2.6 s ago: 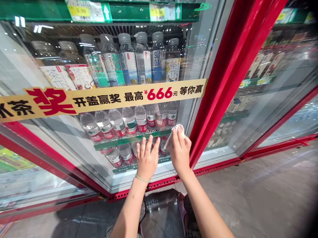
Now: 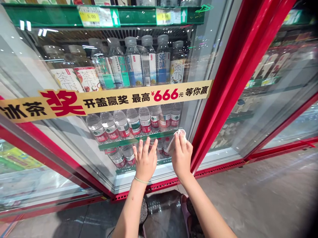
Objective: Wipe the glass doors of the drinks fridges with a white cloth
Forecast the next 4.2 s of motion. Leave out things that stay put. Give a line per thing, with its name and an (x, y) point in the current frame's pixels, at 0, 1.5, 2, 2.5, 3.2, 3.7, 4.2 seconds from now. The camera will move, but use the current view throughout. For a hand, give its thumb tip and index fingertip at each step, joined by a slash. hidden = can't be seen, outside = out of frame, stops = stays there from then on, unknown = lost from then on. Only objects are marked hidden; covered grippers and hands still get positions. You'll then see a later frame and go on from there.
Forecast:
white cloth: (177, 138) (171, 137) (160, 138) (171, 137) (164, 139) (162, 140) (154, 141)
left hand: (153, 152)/(156, 141) (146, 151)/(147, 140) (146, 152)/(146, 140) (145, 152)/(146, 140) (143, 153)/(145, 141) (132, 155)/(135, 143) (133, 155)/(134, 143)
right hand: (175, 149)/(173, 136) (171, 146)/(169, 134) (165, 146)/(160, 134) (172, 147)/(167, 135) (169, 148)/(165, 136) (166, 146)/(162, 134) (160, 148)/(151, 139)

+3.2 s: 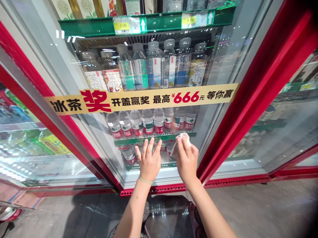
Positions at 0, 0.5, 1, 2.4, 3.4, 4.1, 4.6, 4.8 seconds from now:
white cloth: (180, 141) (179, 141) (170, 142) (168, 140) (162, 142) (170, 141) (164, 142) (171, 139)
left hand: (157, 152)/(161, 141) (146, 152)/(150, 142) stops
right hand: (185, 150)/(182, 138) (181, 148)/(179, 135) (174, 150)/(167, 139) (171, 150)/(166, 137) (169, 150)/(162, 138) (173, 148)/(166, 138) (171, 149)/(163, 138) (173, 147)/(168, 136)

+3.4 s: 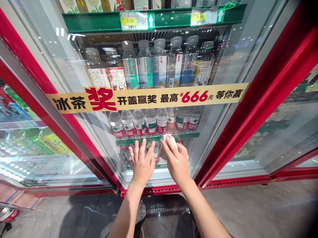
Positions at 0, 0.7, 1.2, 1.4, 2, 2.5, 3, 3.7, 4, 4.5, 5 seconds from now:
white cloth: (167, 142) (176, 141) (169, 142) (177, 139) (168, 142) (160, 144) (160, 144) (162, 143) (162, 143) (154, 144) (148, 146)
left hand: (151, 154)/(154, 142) (151, 154)/(154, 142) (152, 153)/(154, 142) (152, 153)/(154, 142) (147, 153)/(150, 142) (144, 153)/(146, 142) (144, 153)/(146, 141) (144, 153)/(146, 141) (143, 153)/(145, 142) (138, 154)/(141, 142) (134, 153)/(134, 142)
right hand: (174, 150)/(168, 139) (178, 149)/(173, 138) (176, 150)/(169, 138) (178, 148)/(174, 136) (170, 150)/(163, 139) (165, 151)/(157, 140) (167, 152)/(158, 140) (166, 151)/(159, 139) (164, 151)/(157, 138) (158, 151)/(150, 139) (156, 153)/(148, 141)

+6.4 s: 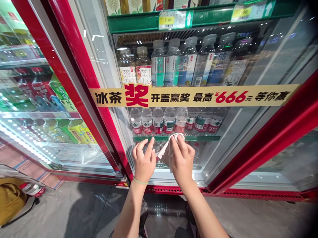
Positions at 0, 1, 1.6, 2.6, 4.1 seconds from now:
white cloth: (170, 143) (168, 141) (165, 138) (160, 140) (161, 138)
left hand: (151, 150)/(153, 139) (146, 150)/(148, 139) (145, 146)/(147, 135) (141, 144)/(144, 134) (136, 144)/(139, 136)
right hand: (174, 151)/(170, 138) (164, 148)/(168, 138) (167, 146)/(159, 139) (162, 148)/(152, 140) (159, 147)/(151, 138)

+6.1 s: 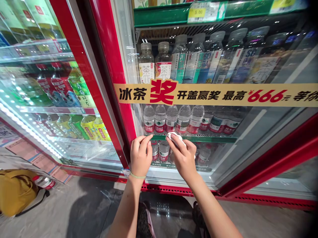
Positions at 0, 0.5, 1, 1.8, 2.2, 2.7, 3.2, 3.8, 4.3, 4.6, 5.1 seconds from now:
white cloth: (175, 138) (164, 142) (171, 138) (158, 141) (159, 139) (149, 141) (152, 141) (149, 149) (159, 139) (162, 147) (156, 142)
left hand: (148, 143)/(152, 135) (147, 144)/(151, 135) (145, 144)/(149, 136) (140, 142)/(143, 134) (133, 143)/(136, 136) (131, 144)/(134, 137) (130, 146)/(134, 138) (130, 146)/(134, 139) stops
right hand: (172, 148)/(165, 138) (167, 151)/(158, 142) (168, 149)/(161, 139) (161, 150)/(150, 143) (158, 149)/(148, 142) (151, 149)/(142, 144) (151, 151)/(141, 145) (151, 157)/(141, 151) (161, 142)/(155, 139) (169, 143)/(161, 142) unknown

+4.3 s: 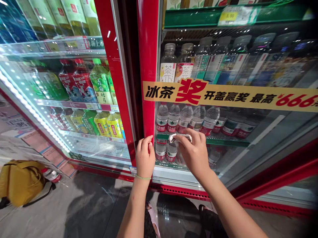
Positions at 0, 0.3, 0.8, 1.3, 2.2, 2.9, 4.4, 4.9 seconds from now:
white cloth: (179, 138) (183, 146) (176, 141) (169, 136) (159, 147) (160, 146) (186, 146) (197, 148)
left hand: (150, 144)/(153, 137) (150, 144)/(153, 137) (151, 144)/(155, 138) (148, 143)/(151, 137) (147, 143)/(151, 137) (151, 142)/(154, 137) (178, 147)/(182, 143) (185, 150)/(188, 146)
right hand: (181, 141)/(175, 137) (191, 142)/(183, 141) unknown

